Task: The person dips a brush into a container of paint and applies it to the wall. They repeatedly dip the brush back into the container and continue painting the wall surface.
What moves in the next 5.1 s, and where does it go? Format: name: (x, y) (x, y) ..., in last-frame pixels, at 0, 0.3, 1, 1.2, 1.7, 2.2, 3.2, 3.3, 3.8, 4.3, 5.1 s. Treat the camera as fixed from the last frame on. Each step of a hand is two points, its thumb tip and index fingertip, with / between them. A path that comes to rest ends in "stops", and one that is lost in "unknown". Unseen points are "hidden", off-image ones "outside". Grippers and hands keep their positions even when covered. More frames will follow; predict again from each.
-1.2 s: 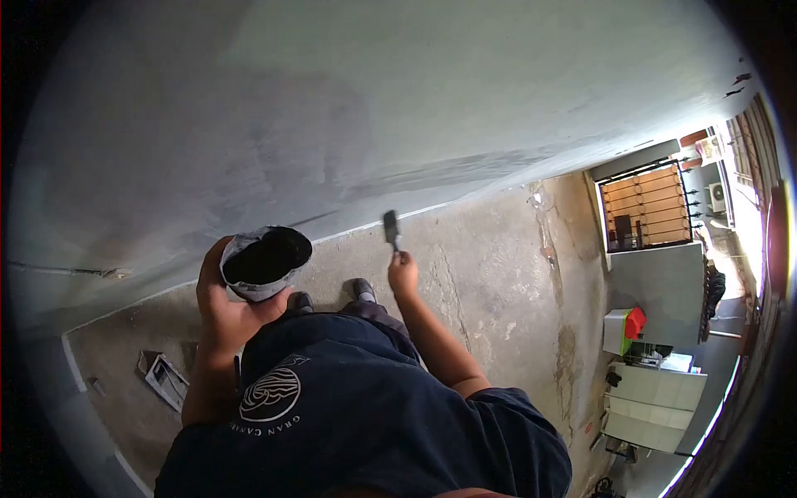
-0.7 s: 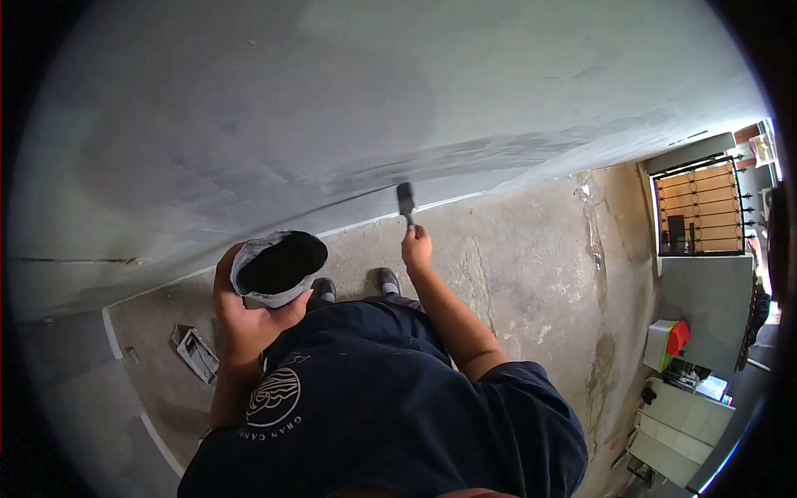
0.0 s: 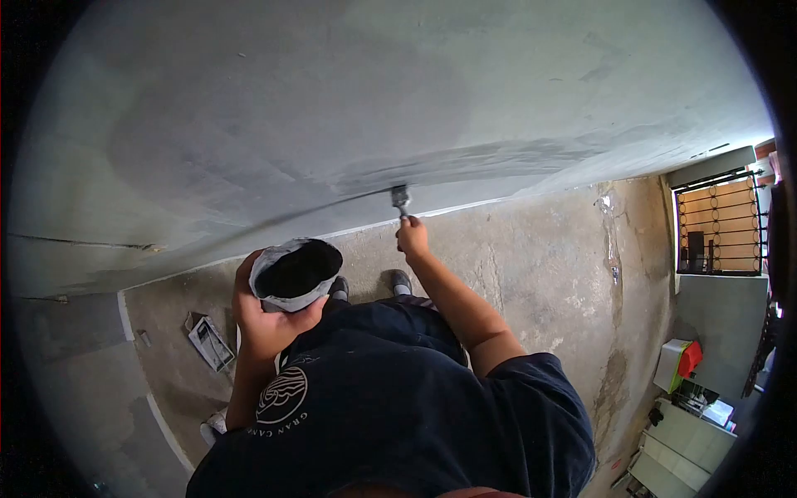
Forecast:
grey paint container: (295, 274) (263, 267) (216, 264) (218, 269) (195, 288) (195, 282) (332, 274) (334, 272) (347, 261) (317, 266) (200, 262)
paint brush: (401, 203) (413, 207) (410, 212) (366, 211) (397, 217) (347, 226) (454, 195) (485, 200) (403, 192) (423, 194) (352, 207)
left hand: (322, 300)/(270, 253) (287, 292)/(241, 247) (232, 290)/(201, 244) (230, 293)/(202, 248) (208, 309)/(180, 269) (211, 302)/(179, 263) (362, 302)/(303, 250) (363, 297)/(303, 249) (375, 289)/(318, 239) (344, 293)/(291, 242) (215, 285)/(182, 244)
right hand: (402, 217)/(398, 222) (409, 224)/(409, 227) (400, 235)/(407, 233) (364, 234)/(371, 228) (390, 239)/(397, 236) (361, 256)/(365, 246) (461, 223)/(464, 217) (479, 225)/(485, 220) (425, 219)/(425, 212) (424, 224)/(430, 216) (355, 240)/(363, 232)

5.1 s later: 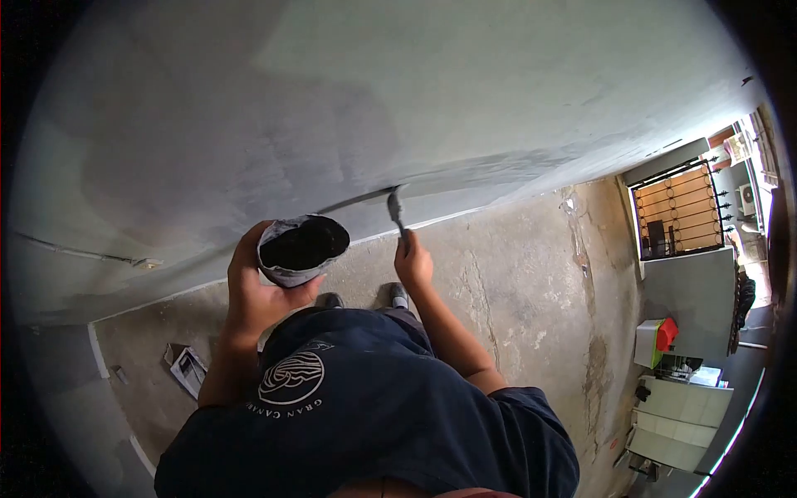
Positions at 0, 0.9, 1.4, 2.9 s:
grey paint container: (301, 249) (204, 293) (176, 259) (559, 239)
paint brush: (396, 210) (380, 230) (440, 299) (621, 272)
left hand: (316, 276)/(279, 227) (227, 314)/(185, 277) (198, 277)/(153, 246) (552, 258)/(560, 220)
right hand: (402, 240)/(406, 233) (389, 263)/(380, 267) (441, 311)/(436, 316) (615, 301)/(610, 303)

